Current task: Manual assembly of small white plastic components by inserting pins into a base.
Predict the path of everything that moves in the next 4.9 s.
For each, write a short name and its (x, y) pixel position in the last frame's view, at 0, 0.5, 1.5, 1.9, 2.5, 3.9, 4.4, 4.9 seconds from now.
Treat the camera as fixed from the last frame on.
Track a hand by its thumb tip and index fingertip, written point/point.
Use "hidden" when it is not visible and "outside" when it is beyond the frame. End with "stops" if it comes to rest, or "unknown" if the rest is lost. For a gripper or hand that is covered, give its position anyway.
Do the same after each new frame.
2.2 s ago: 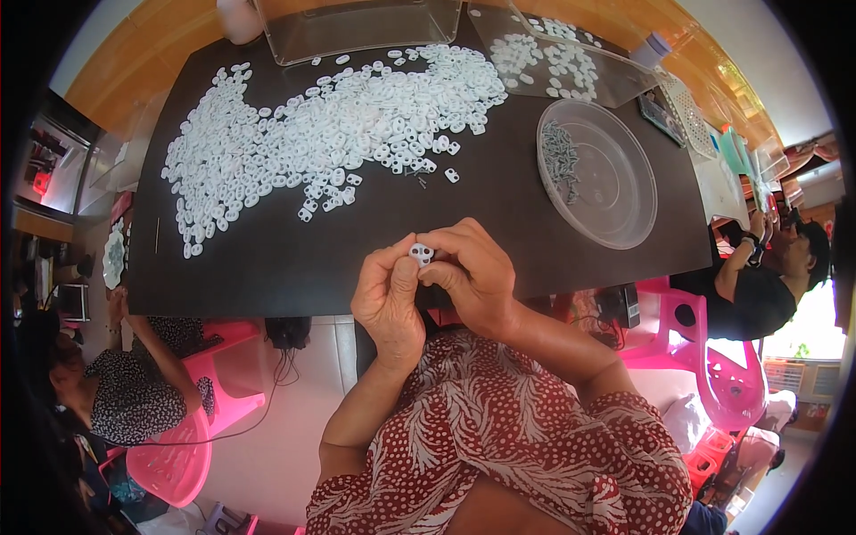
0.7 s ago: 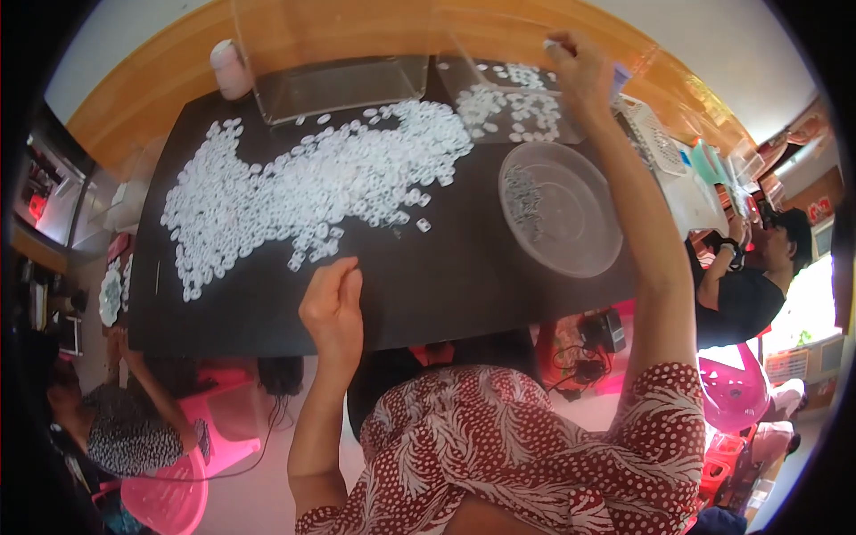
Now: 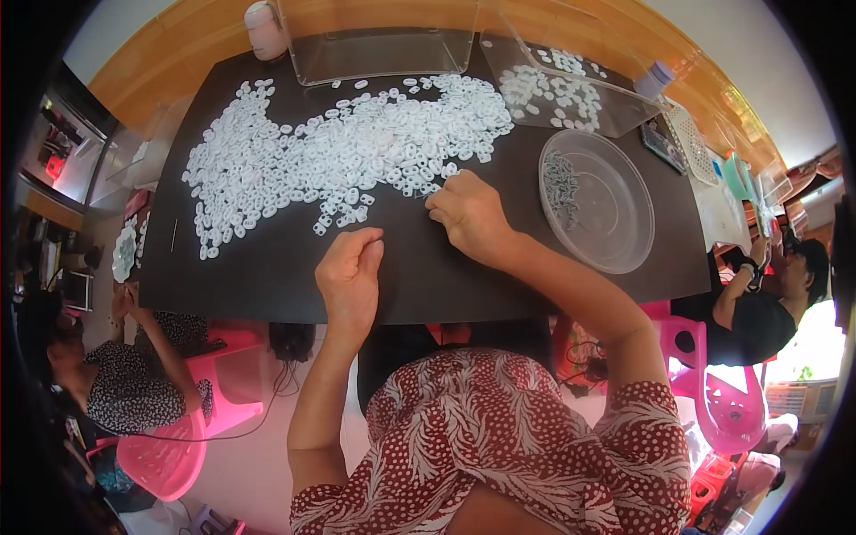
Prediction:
small white plastic base: hidden hidden (448, 213) (421, 250) (412, 248) (416, 259) stops
left hand: (378, 245)/(377, 235) (378, 243)/(376, 233) (410, 247)/(408, 238) (422, 251)/(422, 245) (408, 242)/(411, 242) (420, 258)/(424, 255) stops
right hand: (436, 212)/(436, 208) (431, 209)/(438, 208) (456, 217)/(462, 211) (440, 246)/(440, 241) (444, 199)/(452, 200) (433, 261)/(436, 253) stops

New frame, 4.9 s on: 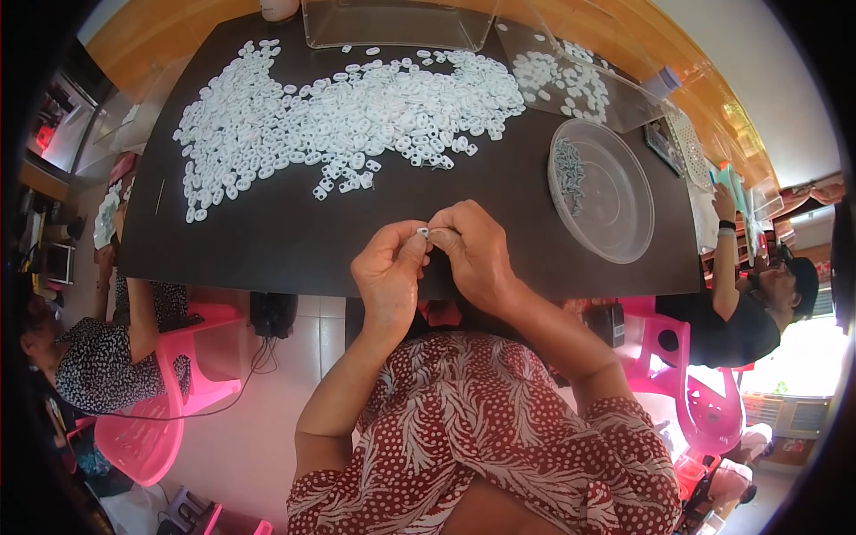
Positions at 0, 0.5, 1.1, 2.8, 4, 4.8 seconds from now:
left hand: (424, 234)/(427, 229) (418, 227)/(421, 221) (418, 220)/(418, 206) (423, 232)/(426, 228) stops
right hand: (437, 232)/(440, 230) (433, 226)/(434, 225) (464, 144)/(471, 142) (449, 215)/(441, 205) (441, 215)/(428, 210) (438, 219)/(427, 213)

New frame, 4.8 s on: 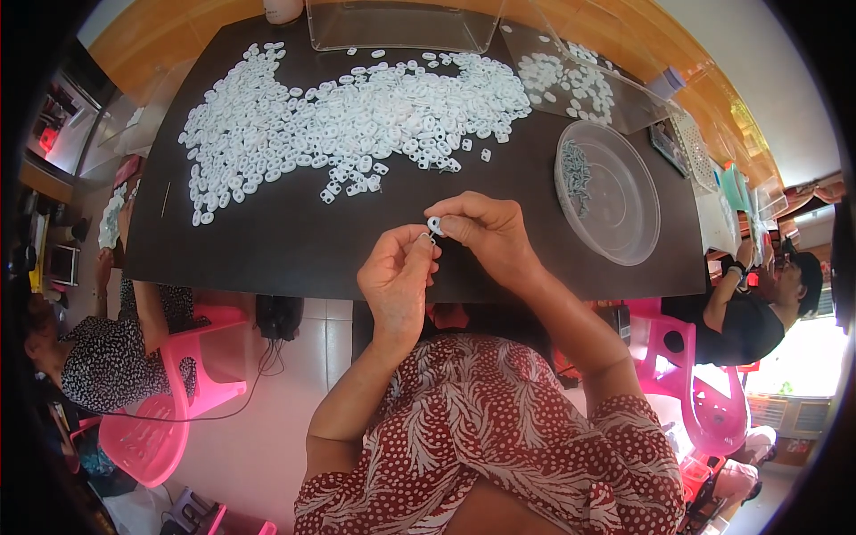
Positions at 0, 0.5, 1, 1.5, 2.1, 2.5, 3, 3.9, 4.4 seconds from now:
small white plastic base: (429, 238) (431, 238) (436, 242) (438, 245) (443, 251) (446, 255) (441, 259) (429, 260) (435, 264)
white oval plastic cover: (435, 225) (431, 231) (433, 230) (439, 237) (441, 240) (440, 243) (437, 245) (428, 251) (432, 255)
left hand: (427, 238)/(429, 231) (429, 240)/(425, 218) (423, 235)/(424, 215) (426, 240)/(427, 221) (438, 248)/(432, 226) (440, 256)/(433, 224) (438, 254)/(429, 230) (419, 257)/(421, 236) (424, 262)/(427, 244)
right hand: (445, 222)/(435, 216) (445, 228)/(438, 223) (442, 253)/(435, 224) (449, 251)/(445, 228) (456, 247)/(447, 231) (455, 242)/(449, 232) (451, 247)/(444, 235) (440, 260)/(437, 244) (437, 272)/(441, 250)

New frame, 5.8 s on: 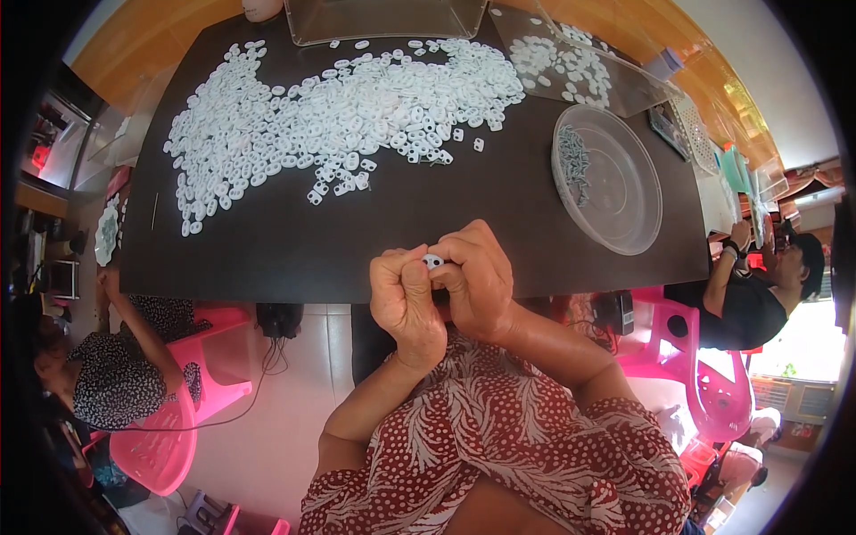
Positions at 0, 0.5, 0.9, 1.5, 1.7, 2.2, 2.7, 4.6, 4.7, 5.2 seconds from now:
small white plastic base: (433, 265) (527, 142) (615, 32) hidden hidden hidden hidden hidden hidden hidden
white oval plastic cover: (433, 261) (529, 138) (615, 31) hidden hidden hidden hidden hidden hidden hidden
small white plastic base: (479, 144) (479, 144) (464, 150) (445, 157) (407, 192) (407, 211) (409, 213) (423, 180) (422, 180) hidden
left hand: (414, 265)/(422, 253) (429, 227)/(431, 214) (479, 153)/(481, 148) (437, 174)/(435, 167) (406, 191)/(406, 181) (406, 217)/(407, 202) (410, 214)/(408, 201) (419, 180)/(421, 188) (418, 177)/(420, 187) (415, 177)/(413, 180)
right hand: (436, 264)/(439, 249) (537, 149)/(545, 137) (615, 30)/(616, 25) (561, 90)/(557, 83) (482, 161)/(478, 153) (454, 170)/(455, 164) (452, 166)/(454, 163) (434, 181)/(429, 159) (434, 179)/(429, 161) (435, 180)/(431, 178)

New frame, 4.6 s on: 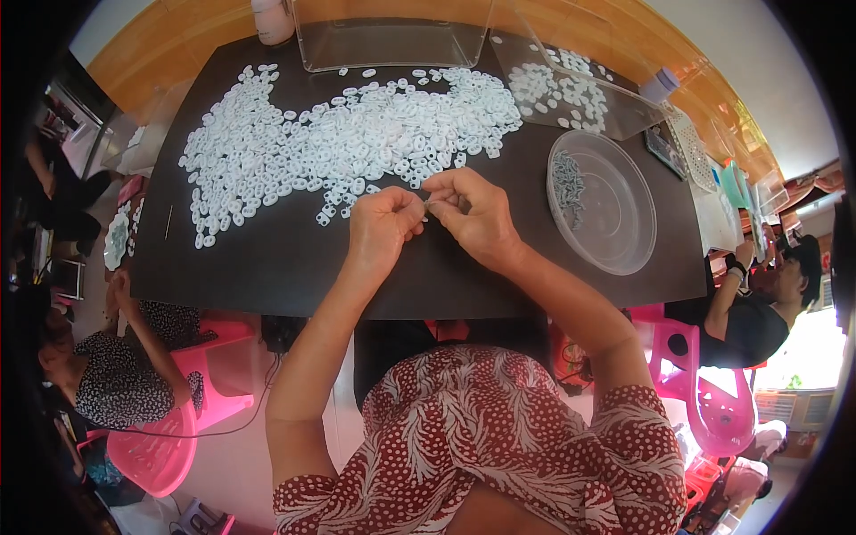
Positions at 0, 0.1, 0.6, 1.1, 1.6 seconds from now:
right hand: (435, 205)/(430, 185) (434, 204)/(430, 187) (435, 205)/(432, 203) stops

